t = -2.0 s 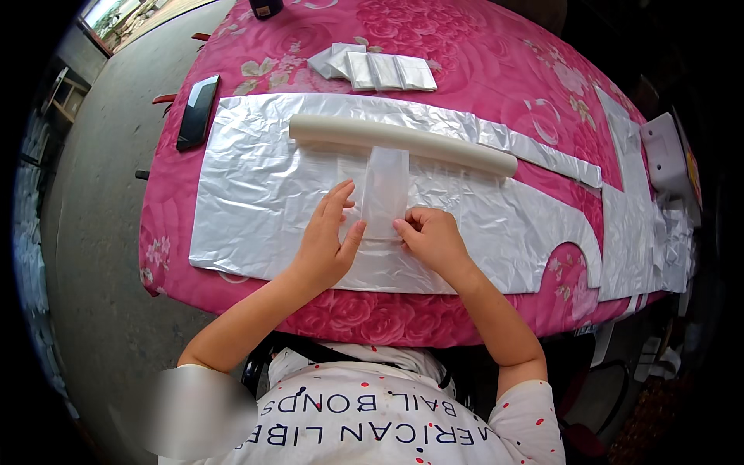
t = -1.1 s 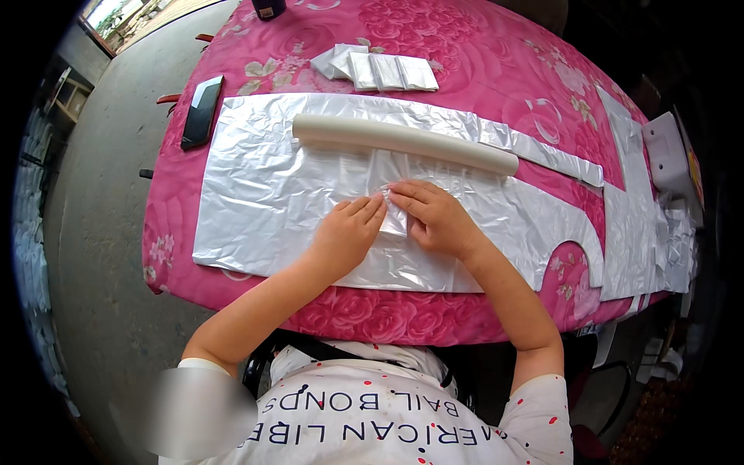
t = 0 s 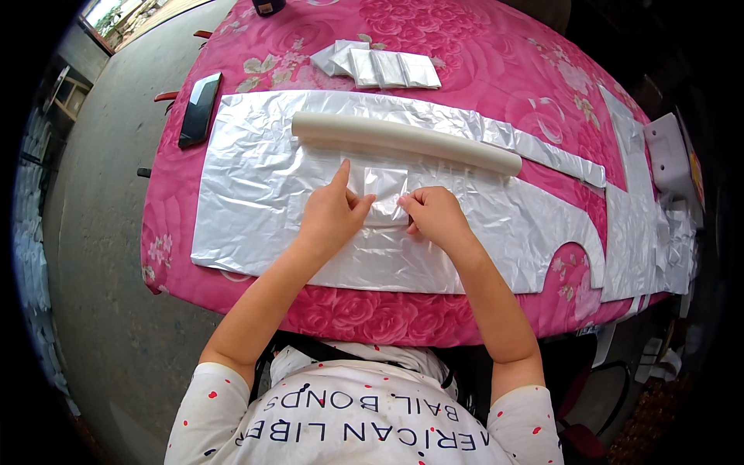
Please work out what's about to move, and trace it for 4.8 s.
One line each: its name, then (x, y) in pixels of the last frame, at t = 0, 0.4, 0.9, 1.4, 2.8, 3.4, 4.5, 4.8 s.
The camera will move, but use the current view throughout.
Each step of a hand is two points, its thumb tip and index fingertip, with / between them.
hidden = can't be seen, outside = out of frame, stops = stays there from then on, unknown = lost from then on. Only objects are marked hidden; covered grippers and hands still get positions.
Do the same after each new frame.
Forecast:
white plastic pipe: (410, 137) (410, 137) (410, 137) (410, 137) (410, 137) (410, 137) (436, 226) (440, 227)
thin white plastic apron: (386, 198) (387, 197) (385, 200) (312, 285) hidden (437, 69) (432, 73) (432, 73)
thin white plastic apron: hidden hidden hidden (399, 206) (399, 206) (399, 206) (399, 206) (419, 203)
left hand: (368, 201)/(351, 167) (409, 235)/(391, 176) (406, 241)/(375, 172) (294, 338)/(302, 337) (301, 347)/(305, 349) (316, 339)/(317, 320) (455, 263)/(459, 210) (458, 258)/(464, 213)
right hand: (402, 200)/(404, 216) (399, 199)/(405, 215) (416, 214)/(425, 205) (283, 293)/(285, 247) (302, 339)/(281, 330) (440, 73)/(448, 72) (553, 234)/(562, 215) (586, 245)/(591, 238)

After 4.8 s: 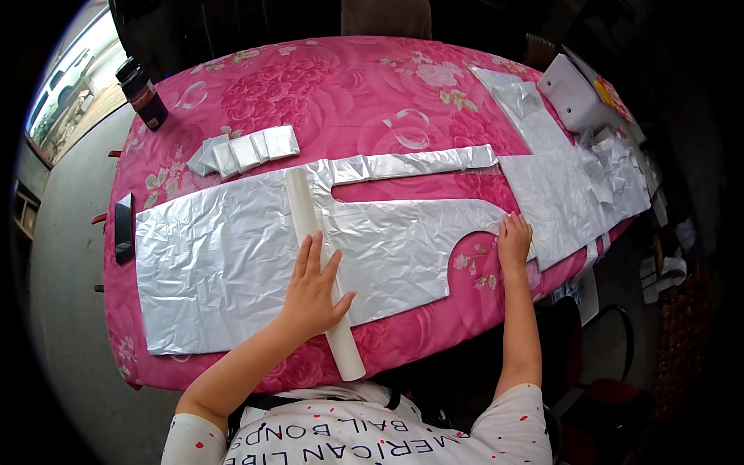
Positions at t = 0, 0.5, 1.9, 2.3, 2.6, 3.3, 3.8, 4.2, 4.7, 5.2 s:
white plastic pipe: (322, 273) (322, 271) (324, 271) (335, 268) (339, 271) (330, 270) (330, 270) (330, 270) (337, 269) (254, 281)
thin white plastic apron: (349, 250) (353, 246) (306, 254) (302, 251) (302, 258) (292, 262) (291, 252) (287, 249) (284, 258) (295, 245)
left hand: (349, 294)/(337, 253) (347, 292)/(340, 258) (177, 299)/(176, 290) (309, 273)/(305, 238) (320, 275)/(317, 241) (322, 278)/(314, 243) (326, 279)/(318, 245) (324, 272)/(313, 238) (273, 174)/(307, 182) (185, 240)/(201, 233)
right hand: (503, 225)/(506, 217) (457, 230)/(461, 208) (345, 376)/(367, 351) (359, 374)/(378, 360) (358, 375)/(380, 371) (378, 154)/(368, 152) (223, 155)/(223, 147) (173, 309)/(167, 277) (340, 275)/(331, 243) (226, 366)/(213, 344)

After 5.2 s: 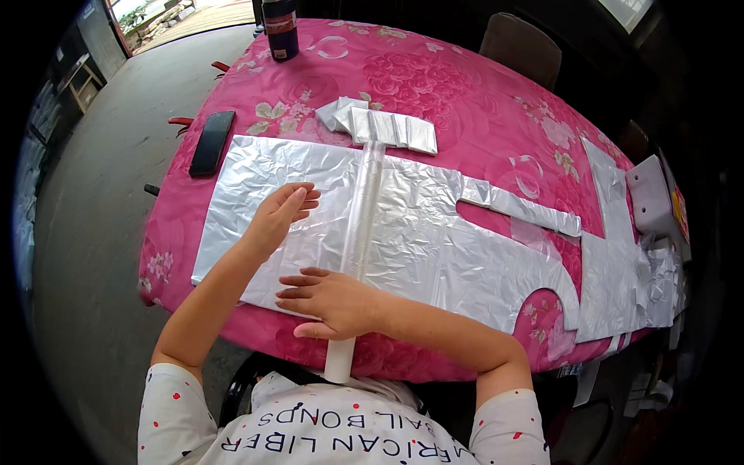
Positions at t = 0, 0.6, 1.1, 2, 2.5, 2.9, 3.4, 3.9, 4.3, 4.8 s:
white plastic pipe: (355, 258) (245, 242) (253, 242) (319, 323) (304, 344) (318, 346) (360, 299) (373, 270) (480, 239) (379, 233)
thin white plastic apron: (359, 227) (254, 218) (262, 211) (340, 293) (329, 313) (425, 256) (372, 263) (370, 244) (371, 258) (367, 271)
left hand: (300, 188)/(314, 187) (226, 320)/(213, 288) (227, 353)/(253, 321) (287, 362)/(299, 370) (289, 370)/(298, 368) (285, 382)/(291, 372) (331, 308)/(341, 282) (360, 363)/(371, 309) (364, 362)/(376, 311) (363, 379)/(378, 338)
right hand: (295, 333)/(282, 303) (229, 247)/(220, 218) (244, 210)/(255, 192) (396, 220)/(401, 213) (379, 253)/(384, 259) (481, 198)/(480, 203) (410, 194)/(411, 198) (381, 272)/(380, 240) (479, 264)/(487, 234) (398, 245)/(384, 222)

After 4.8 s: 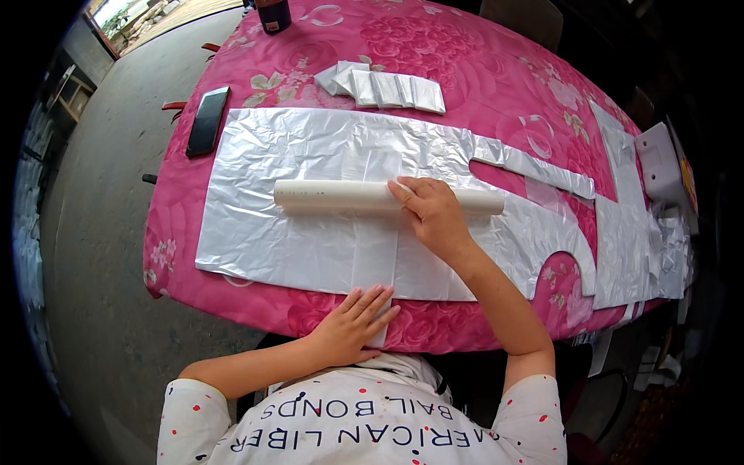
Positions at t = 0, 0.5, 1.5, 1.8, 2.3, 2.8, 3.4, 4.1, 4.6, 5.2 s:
white plastic pipe: (389, 196) (392, 163) stops
thin white plastic apron: (379, 238) (374, 251) (380, 222) (379, 223) (374, 269) (373, 234) (377, 234) (359, 240) (284, 327) (389, 99)
left hand: (381, 353)/(394, 309) (347, 339)/(373, 326) (382, 289)/(377, 238) (374, 277)/(373, 232) (359, 300)/(376, 268) (356, 244)/(337, 203) (399, 268)/(372, 209) (372, 294)/(345, 230) (289, 347)/(297, 345) (284, 336)/(283, 312)
right hand: (410, 208)/(393, 184) (399, 300)/(373, 279) (388, 246)/(390, 253) (393, 258)/(392, 226) (396, 276)/(381, 269) (389, 238)/(397, 252) (386, 234)/(395, 253) (371, 237)/(373, 216) (274, 336)/(261, 300) (407, 103)/(402, 106)

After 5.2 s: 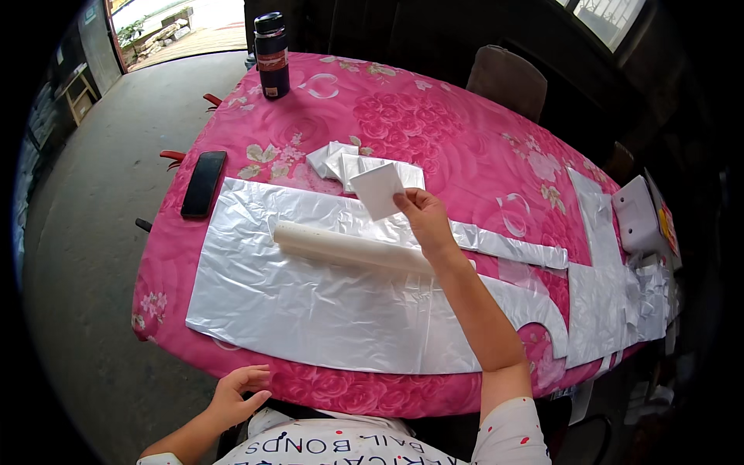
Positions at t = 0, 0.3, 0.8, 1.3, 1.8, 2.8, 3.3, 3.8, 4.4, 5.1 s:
white plastic pipe: (370, 252) (370, 252) (374, 307) (425, 324) (428, 321) (427, 322) stops
thin white plastic apron: (379, 191) (426, 182) stops
thin white plastic apron: (360, 288) (360, 288) (360, 288) (360, 288) (469, 317) (401, 314) (412, 310) (400, 304) (378, 295) (378, 294)
left hand: (269, 395)/(268, 374) (279, 390)/(284, 371) (363, 377)/(366, 335) (417, 383)/(433, 340) (426, 381)/(440, 343) (383, 370)/(383, 361) (383, 354)/(382, 351) (356, 338)/(355, 339) (251, 300)/(249, 300) (275, 284)/(275, 258)
right hand: (395, 194)/(391, 194) (430, 187)/(450, 181) (397, 358)/(407, 326) (522, 319)/(533, 305) (557, 327)/(559, 329) (383, 384)/(393, 370) (547, 341)/(549, 339) (392, 404)/(419, 400) (439, 358)/(471, 334) (418, 406)/(440, 396)

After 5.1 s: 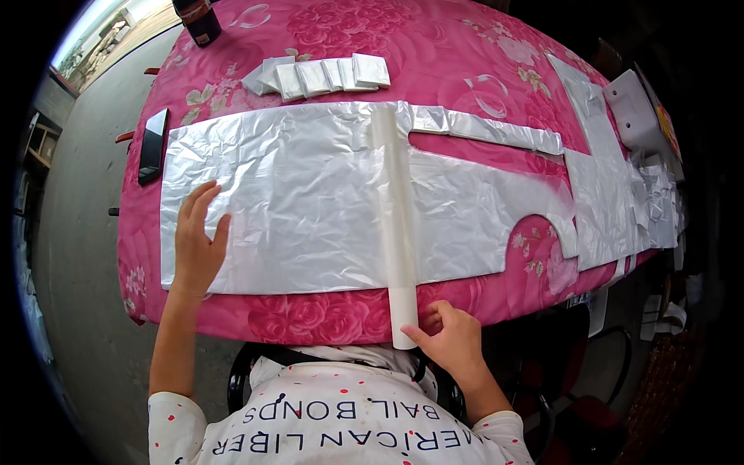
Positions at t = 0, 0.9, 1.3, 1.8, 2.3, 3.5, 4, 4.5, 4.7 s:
white plastic pipe: (395, 223) (398, 229) (396, 233) (396, 233) (396, 233) (245, 237) (196, 242) (215, 241) (251, 229)
thin white plastic apron: (337, 200) (332, 194) (324, 191) (324, 191) (293, 195) (239, 189) (197, 208) (216, 196) (248, 173)
left hand: (225, 218)/(216, 190) (383, 239)/(377, 201) (380, 241)/(375, 201) (380, 241)/(375, 200) (383, 239)/(381, 199) (208, 252)/(212, 235) (213, 329)/(188, 305) (215, 356)/(240, 316) (270, 319)/(259, 296)
right hand: (410, 325)/(436, 311) (395, 151)/(390, 164) (462, 101)/(455, 97) (493, 42)/(471, 33) (184, 259)/(182, 227) (237, 291)/(230, 282) (180, 255)/(164, 228) (200, 198)/(199, 199) (225, 205)/(235, 193)

